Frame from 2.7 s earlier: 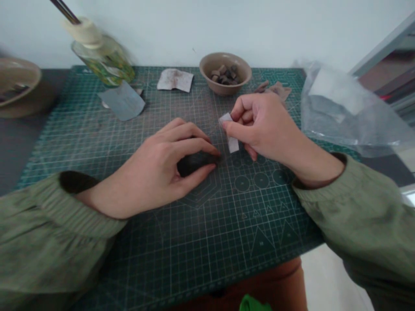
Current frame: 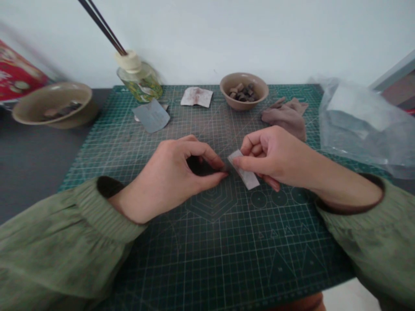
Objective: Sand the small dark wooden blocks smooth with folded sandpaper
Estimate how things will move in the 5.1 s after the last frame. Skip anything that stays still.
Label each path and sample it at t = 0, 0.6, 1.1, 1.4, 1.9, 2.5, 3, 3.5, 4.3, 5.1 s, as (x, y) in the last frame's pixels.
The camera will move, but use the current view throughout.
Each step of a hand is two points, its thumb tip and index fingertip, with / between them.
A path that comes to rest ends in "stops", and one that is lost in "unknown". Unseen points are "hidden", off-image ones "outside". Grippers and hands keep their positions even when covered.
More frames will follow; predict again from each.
small dark wooden block: (225, 170) (223, 170) (225, 170) (226, 171) (224, 166) (224, 165) (225, 159) stops
folded gray sandpaper with white backing: (244, 169) (237, 177) (236, 173) (242, 154) (240, 161) (236, 168) (237, 163) (240, 164) (240, 161) (244, 151)
left hand: (223, 174)/(223, 171) (222, 173)/(222, 172) (221, 173)/(221, 173) (222, 174)/(223, 170) (220, 172)/(224, 166) (223, 169)/(223, 166) (227, 165)/(223, 162) (227, 166)/(223, 163) (228, 167)/(223, 165) (227, 168)/(226, 164)
right hand: (230, 170)/(249, 167) (228, 177)/(239, 171) (226, 172)/(237, 168) (231, 152)/(245, 152) (227, 160)/(244, 159) (226, 168)/(241, 164) (227, 164)/(244, 161) (221, 163)/(244, 161) (221, 163)/(243, 158) (224, 149)/(250, 147)

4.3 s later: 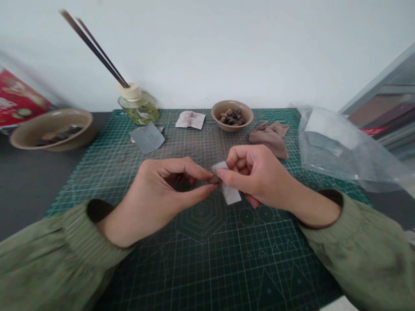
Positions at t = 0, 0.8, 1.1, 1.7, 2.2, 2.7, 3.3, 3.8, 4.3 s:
small dark wooden block: (214, 180) (214, 181) (214, 180) (215, 184) (219, 182) (220, 197) (216, 188) (217, 192) (218, 191)
folded gray sandpaper with white backing: (227, 182) (230, 173) (230, 171) (231, 172) (231, 175) (232, 173) (234, 177) (228, 193) (229, 194)
left hand: (217, 188)/(213, 186) (216, 188)/(216, 185) (216, 187)/(215, 183) (211, 193)/(220, 187) (215, 189)/(227, 183) (216, 200)/(224, 198) (217, 192)/(215, 187) (218, 196)/(214, 193) (216, 196)/(214, 191)
right hand: (209, 186)/(230, 180) (212, 172)/(236, 169) (214, 169)/(236, 168) (214, 167)/(237, 169) (215, 170)/(235, 171) (214, 167)/(236, 169) (213, 171)/(237, 177) (217, 192)/(232, 194) (220, 193)/(232, 190)

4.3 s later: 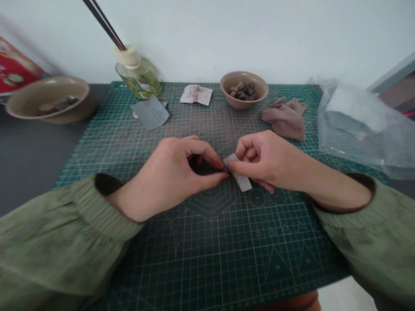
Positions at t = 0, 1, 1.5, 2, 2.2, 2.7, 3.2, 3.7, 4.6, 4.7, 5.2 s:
small dark wooden block: (226, 170) (225, 167) (225, 167) (225, 167) (226, 168) (226, 168) (225, 166) (224, 169) (221, 149) (223, 151) (221, 160)
folded gray sandpaper with white backing: (239, 173) (235, 172) (235, 171) (236, 171) (239, 174) (238, 174) (237, 171) (241, 170) (243, 149) (242, 147) (244, 141)
left hand: (225, 175)/(222, 170) (220, 172)/(221, 169) (220, 172)/(220, 169) (221, 172)/(221, 169) (222, 172)/(221, 169) (220, 173)/(221, 169) (221, 173)/(221, 169) (221, 173)/(220, 168) (220, 156)/(223, 146) (220, 156)/(224, 147) (219, 165)/(224, 162)
right hand: (229, 172)/(242, 169) (230, 173)/(239, 168) (231, 173)/(239, 168) (231, 173)/(239, 166) (232, 175)/(241, 169) (230, 174)/(239, 168) (230, 173)/(240, 167) (233, 169)/(244, 166) (223, 143)/(245, 147) (223, 142)/(244, 144) (226, 134)/(249, 137)

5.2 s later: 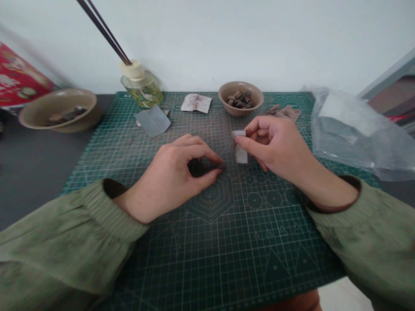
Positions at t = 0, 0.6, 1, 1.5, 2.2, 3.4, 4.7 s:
small dark wooden block: (220, 165) (226, 175) (219, 148) (223, 152) (223, 154) (224, 160) (224, 160)
folded gray sandpaper with white backing: (241, 147) (239, 152) (233, 155) stops
left hand: (218, 170)/(222, 167) (227, 179)/(228, 173) (221, 159)/(217, 145) (221, 162)/(221, 146) (221, 162)/(224, 148) (224, 172)/(224, 155) (223, 168)/(221, 157)
right hand: (224, 140)/(245, 143) (223, 147)/(242, 149) (235, 148)/(230, 140) (226, 162)/(225, 148) (226, 164)/(227, 150) (232, 162)/(227, 153) (227, 169)/(222, 165)

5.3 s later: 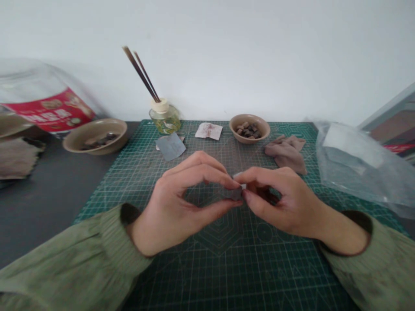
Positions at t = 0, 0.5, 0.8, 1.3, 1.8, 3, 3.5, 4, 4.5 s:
small dark wooden block: (234, 194) (231, 183) (228, 186) hidden hidden (226, 185) (227, 186) (234, 199) (233, 199)
folded gray sandpaper with white backing: (241, 183) (241, 183) (240, 179) (241, 179) (236, 178) (237, 168) (247, 160) (245, 150) (203, 130)
left hand: (239, 200)/(236, 190) (231, 187)/(227, 179) (225, 191)/(228, 185) (234, 182)/(232, 176) (231, 179)/(229, 179) (226, 175)/(224, 174) (226, 191)/(230, 188) (234, 203)/(237, 200) (235, 203)/(237, 198)
right hand: (242, 194)/(231, 190) (238, 188)/(248, 182) (244, 184)/(245, 181) (237, 178)/(242, 173) (235, 186)/(233, 175) (242, 175)/(246, 169) (246, 166)/(256, 163) (247, 154)/(250, 151) (212, 112)/(208, 107)

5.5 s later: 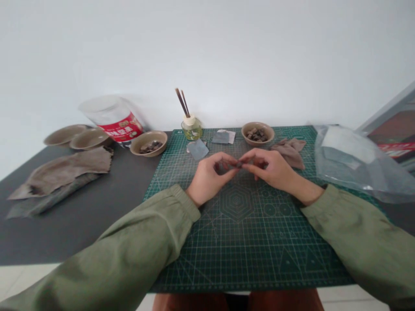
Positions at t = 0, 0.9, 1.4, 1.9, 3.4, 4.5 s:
small dark wooden block: (239, 164) (242, 168) (243, 170) (242, 172) (245, 172) (248, 168)
left hand: (239, 169)/(238, 165) (241, 174)/(242, 165) (242, 178)/(242, 168) (241, 177)/(241, 170) (243, 177)/(243, 171) (210, 158)/(204, 141)
right hand: (241, 167)/(239, 164) (244, 173)/(239, 157) (252, 174)/(250, 163) (244, 178)/(248, 173) (248, 169)/(239, 178) (245, 174)/(250, 167)

